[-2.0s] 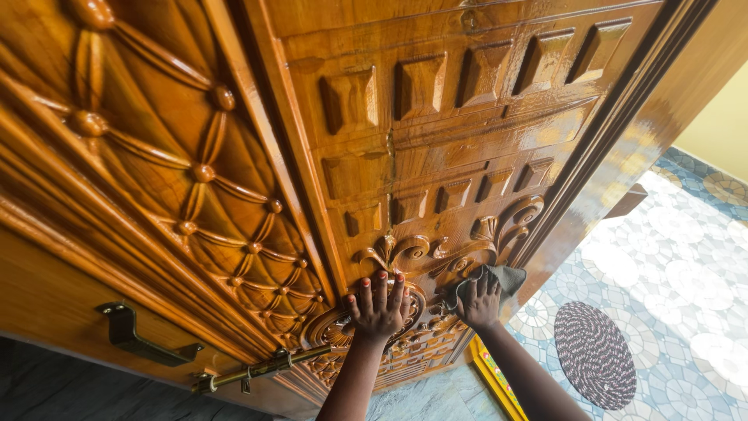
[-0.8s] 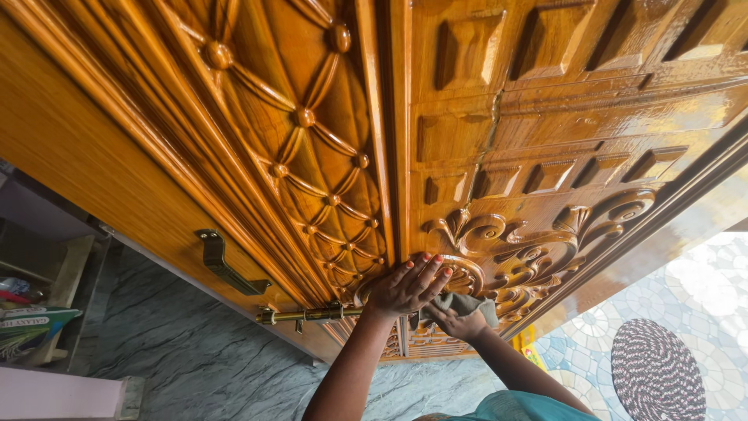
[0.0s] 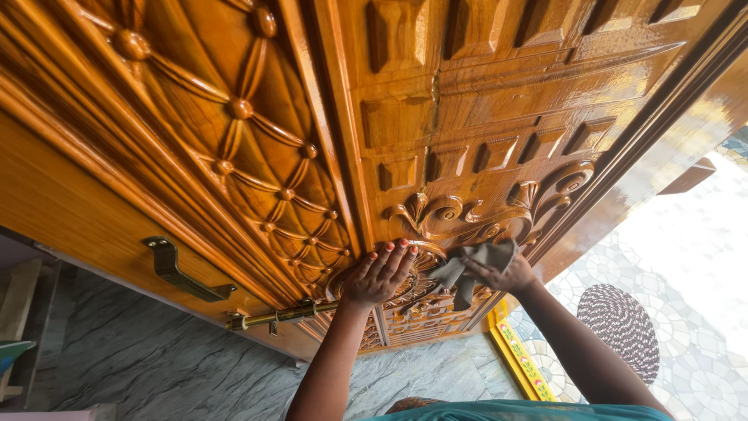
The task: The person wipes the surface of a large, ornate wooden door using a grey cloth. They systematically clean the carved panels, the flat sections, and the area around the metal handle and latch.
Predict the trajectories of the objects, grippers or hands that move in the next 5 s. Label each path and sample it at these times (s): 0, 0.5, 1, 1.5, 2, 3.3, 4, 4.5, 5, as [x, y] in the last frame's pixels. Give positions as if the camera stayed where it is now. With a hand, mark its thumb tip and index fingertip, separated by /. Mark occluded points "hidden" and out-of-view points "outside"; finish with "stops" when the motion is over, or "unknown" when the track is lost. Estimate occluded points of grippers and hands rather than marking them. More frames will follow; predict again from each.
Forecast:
grey cleaning cloth: [472, 268] [485, 274] [487, 285] [580, 230] [570, 221] [498, 263] [478, 292] [528, 266] [606, 197]
left hand: [409, 268]/[415, 248] [414, 272]/[420, 252] [446, 289]/[454, 274] [445, 289]/[453, 270] [451, 284]/[458, 266] [446, 288]/[452, 275] [449, 292]/[454, 276] [449, 288]/[457, 273] [452, 285]/[461, 270]
right hand: [472, 267]/[461, 257] [474, 270]/[486, 249] [492, 292]/[489, 275] [563, 238]/[602, 215] [533, 235]/[572, 209] [496, 277]/[483, 267] [475, 300]/[455, 292] [516, 268]/[514, 253] [566, 218]/[617, 184]

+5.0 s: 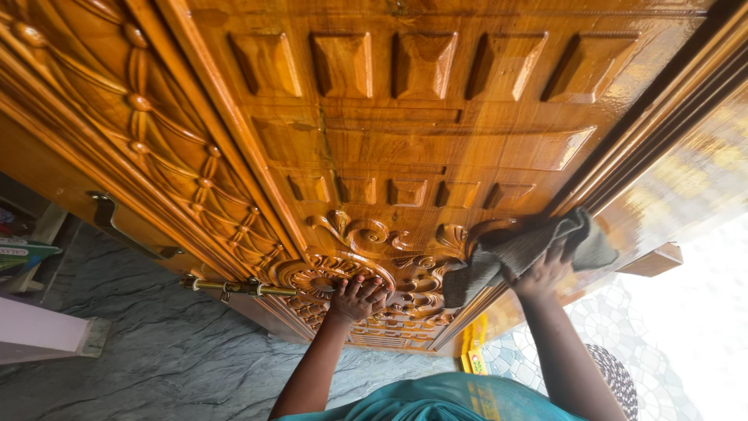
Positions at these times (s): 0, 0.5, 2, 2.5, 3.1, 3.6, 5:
grey cleaning cloth: [532, 251] [492, 311] [514, 317] [503, 315] [434, 265] [399, 269] [445, 202]
left hand: [386, 298]/[391, 286] [389, 296]/[393, 282] [405, 305]/[388, 282] [392, 307]/[386, 284] [369, 313]/[377, 289] [331, 285]/[325, 268] [300, 269]/[291, 255]
right hand: [495, 263]/[540, 242] [477, 307]/[477, 292] [498, 318]/[488, 306] [503, 318]/[490, 306] [404, 267]/[430, 245] [393, 279]/[381, 259] [422, 202]/[479, 161]

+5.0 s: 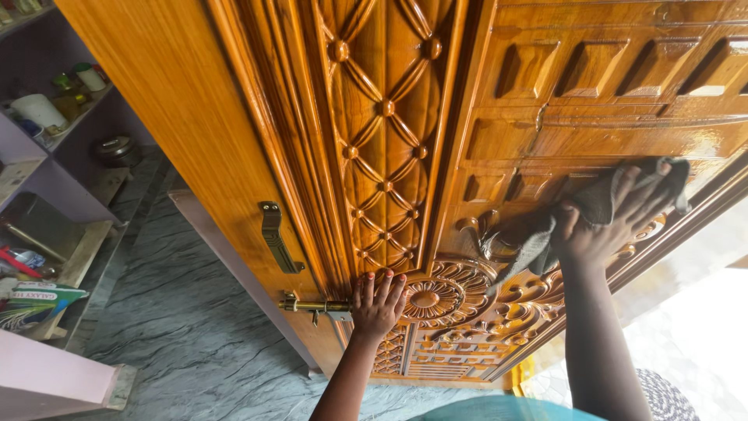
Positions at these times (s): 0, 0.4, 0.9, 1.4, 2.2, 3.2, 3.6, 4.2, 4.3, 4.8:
grey cleaning cloth: [594, 207] [565, 221] [449, 235] [470, 283] [524, 212] [640, 219] [674, 216] [641, 245] [624, 261] [581, 326]
left hand: [404, 292]/[403, 275] [405, 293]/[405, 276] [404, 294]/[398, 277] [402, 294]/[400, 278] [403, 293]/[402, 276] [406, 297]/[403, 280] [430, 295]/[410, 279] [608, 254]/[622, 227] [620, 246]/[639, 219] [630, 236]/[650, 207]
right hand: [571, 208]/[626, 168] [538, 210]/[587, 179] [410, 251]/[443, 211] [447, 299]/[451, 269] [470, 220]/[538, 177] [605, 214]/[670, 180] [647, 206]/[724, 172] [632, 241]/[673, 213] [616, 259]/[647, 231] [577, 336]/[583, 307]

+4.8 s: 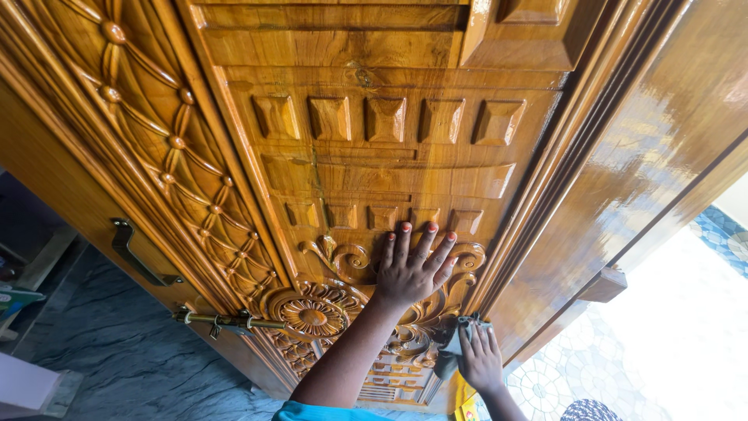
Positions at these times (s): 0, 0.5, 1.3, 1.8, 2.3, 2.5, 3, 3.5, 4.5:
grey cleaning cloth: [462, 341] [547, 315] [523, 220] [496, 294] [536, 303] [570, 266] [568, 208] [506, 297] [624, 204]
right hand: [458, 351]/[464, 323] [588, 313]/[590, 290] [494, 221]/[518, 191] [466, 296]/[484, 276] [513, 301]/[543, 289] [536, 251]/[580, 244] [514, 214]/[562, 178] [475, 299]/[489, 279] [582, 204]/[642, 168]

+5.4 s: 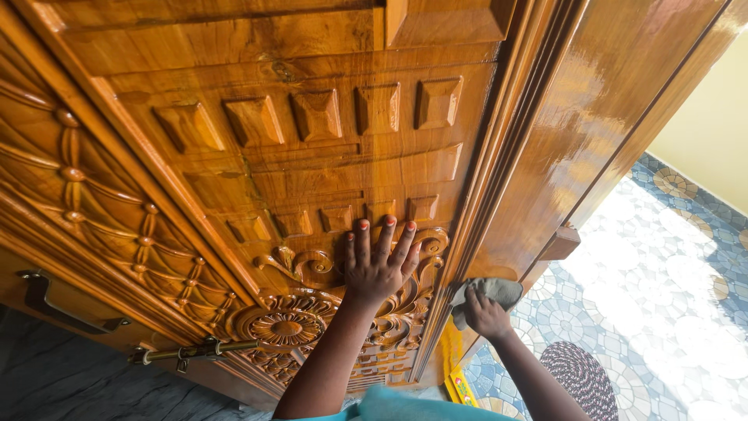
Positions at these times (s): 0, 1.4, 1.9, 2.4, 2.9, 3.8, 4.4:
grey cleaning cloth: [484, 297] [451, 288] [467, 308] [531, 201] [525, 235] [483, 301] [489, 185]
right hand: [463, 300]/[469, 283] [411, 293]/[427, 272] [447, 315]/[439, 303] [490, 207]/[522, 167] [497, 235]/[518, 220] [462, 307]/[474, 284] [435, 209]/[474, 161]

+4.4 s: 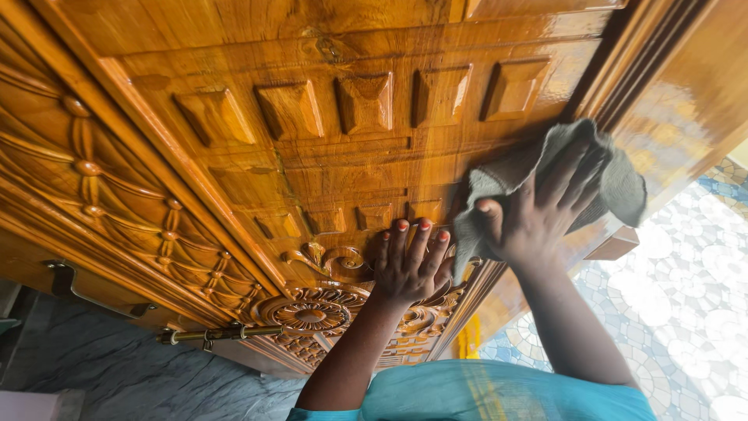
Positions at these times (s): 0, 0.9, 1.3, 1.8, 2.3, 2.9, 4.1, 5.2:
grey cleaning cloth: [549, 187] [460, 306] [484, 233] [446, 218] [427, 237] [460, 246] [282, 264] [341, 255]
left hand: [453, 261]/[445, 233] [442, 266]/[408, 230] [380, 269]/[381, 241] [388, 275]/[370, 245] [408, 296]/[399, 266] [474, 281]/[431, 220] [318, 242]/[235, 233] [380, 241]/[323, 215]
right hand: [481, 209]/[533, 159] [441, 315]/[433, 306] [433, 252]/[465, 209] [387, 233]/[412, 188] [386, 248]/[382, 225] [490, 259]/[531, 222] [467, 245]/[501, 199] [496, 274]/[512, 240]

